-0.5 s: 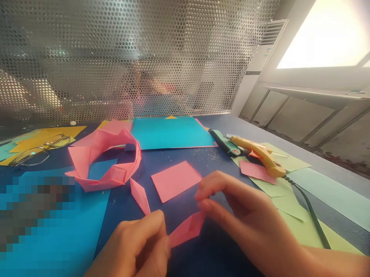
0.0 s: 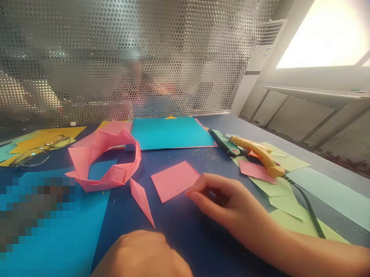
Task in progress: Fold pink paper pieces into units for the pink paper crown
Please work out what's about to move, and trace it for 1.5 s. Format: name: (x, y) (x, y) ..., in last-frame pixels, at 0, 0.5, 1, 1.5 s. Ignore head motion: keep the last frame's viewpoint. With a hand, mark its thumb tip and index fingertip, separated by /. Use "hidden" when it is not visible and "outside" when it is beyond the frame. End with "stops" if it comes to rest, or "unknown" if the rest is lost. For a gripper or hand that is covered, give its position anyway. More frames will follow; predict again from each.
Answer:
folded pink paper unit: (169, 206) (156, 189) (146, 176) (146, 176)
right hand: (191, 192)/(197, 206) (191, 187)/(192, 199) (187, 199)/(186, 204) (188, 190)/(190, 200)

